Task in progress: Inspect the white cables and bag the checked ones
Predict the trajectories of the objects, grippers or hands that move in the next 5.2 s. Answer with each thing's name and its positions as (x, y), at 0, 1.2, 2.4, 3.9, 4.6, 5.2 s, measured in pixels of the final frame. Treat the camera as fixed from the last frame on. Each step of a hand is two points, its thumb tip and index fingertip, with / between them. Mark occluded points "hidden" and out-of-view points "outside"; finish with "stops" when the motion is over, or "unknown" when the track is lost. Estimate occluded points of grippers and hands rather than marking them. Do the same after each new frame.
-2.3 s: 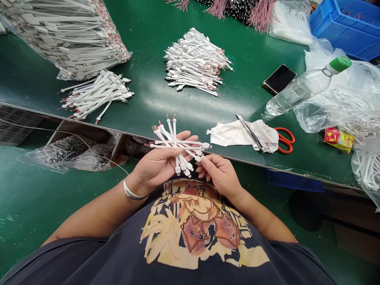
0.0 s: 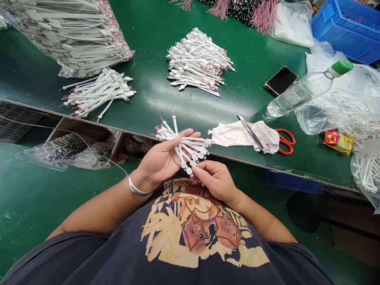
small bunch of white cables: (182, 145) (181, 144) (183, 142) (192, 150) (190, 150) (191, 153)
left hand: (182, 138)/(193, 130) (180, 137)/(190, 128) (185, 139)/(192, 130) (192, 162)/(211, 155) (176, 156)/(180, 156) (188, 154)/(186, 157)
right hand: (194, 169)/(192, 177) (193, 171)/(187, 176) (190, 162)/(187, 161) (192, 164)/(180, 173) (187, 160)/(175, 164) (185, 167)/(176, 174)

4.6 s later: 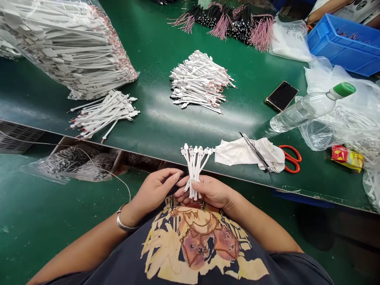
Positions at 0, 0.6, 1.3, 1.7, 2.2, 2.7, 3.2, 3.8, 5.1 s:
small bunch of white cables: (194, 170) (195, 174) (194, 174) (193, 174) (194, 174) (194, 174) (193, 174) (192, 174) (185, 184)
left hand: (180, 178)/(184, 176) (192, 176)/(190, 178) (191, 174)/(191, 178) (195, 175)/(193, 179) (184, 180)/(181, 174) (185, 180)/(187, 178) (186, 177)/(193, 165) (193, 181)/(197, 188) (199, 177)/(201, 187)
right hand: (191, 183)/(179, 186) (189, 190)/(180, 196) (188, 185)/(179, 194) (188, 188)/(179, 195) (187, 188)/(180, 196) (187, 187)/(182, 198) (186, 187)/(181, 198) (183, 198)/(179, 205) (188, 168)/(186, 170)

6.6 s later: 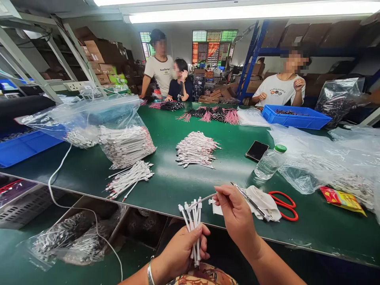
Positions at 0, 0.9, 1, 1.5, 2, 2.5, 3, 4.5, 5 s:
small bunch of white cables: (194, 228) (194, 225) (194, 225) (193, 222) (192, 214) (191, 211) (191, 210) (197, 213) (197, 215)
single white cable: (201, 201) (212, 215) (213, 220) (193, 268) (176, 219) (176, 223) (176, 221) outside hidden
left hand: (203, 225)/(207, 235) (202, 222)/(206, 234) (202, 223)/(207, 234) (204, 224)/(202, 236) (203, 226)/(204, 234) (202, 225)/(204, 232) (203, 226)/(206, 233) (209, 221)/(208, 225) (208, 221)/(209, 224)
right hand: (222, 197)/(216, 191) (225, 216)/(223, 215) (221, 220)/(219, 220) (199, 268)/(198, 265) (195, 226)/(193, 235) (193, 226)/(190, 230) (192, 223)/(191, 228) outside unknown

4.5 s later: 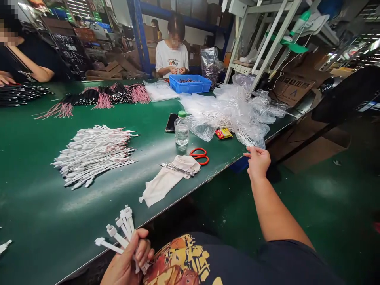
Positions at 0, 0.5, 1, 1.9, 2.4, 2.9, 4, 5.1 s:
small bunch of white cables: (123, 237) (124, 240) (125, 244) (122, 265) (120, 267) (122, 265) (120, 263) outside
left hand: (142, 231)/(146, 233) (141, 232)/(146, 232) (138, 235)/(148, 237) (133, 255)/(143, 281) (130, 256)/(140, 284) (137, 256)/(142, 282) (132, 253)/(140, 279) outside

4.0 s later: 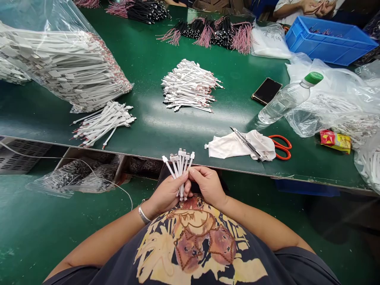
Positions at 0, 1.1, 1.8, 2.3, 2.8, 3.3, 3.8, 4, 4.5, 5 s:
small bunch of white cables: (180, 171) (129, 138) hidden hidden hidden hidden hidden hidden hidden hidden
large bundle of white cables: (104, 123) (104, 123) (104, 123) (102, 121) (104, 122) (112, 119) (125, 145) (134, 136) (157, 93) (155, 96)
left hand: (189, 172)/(188, 190) (135, 148)/(138, 156) (112, 133)/(90, 118) (108, 132)/(96, 123) (105, 132)/(102, 122) (111, 131)/(112, 120) unknown
right hand: (191, 169)/(184, 173) (191, 178)/(185, 186) (189, 176)/(184, 186) (191, 175)/(185, 184) (201, 180)/(193, 187) (180, 184)/(175, 187) (141, 125)/(123, 109) (146, 126)/(142, 118) (138, 77)/(141, 88) (139, 82)/(140, 86)

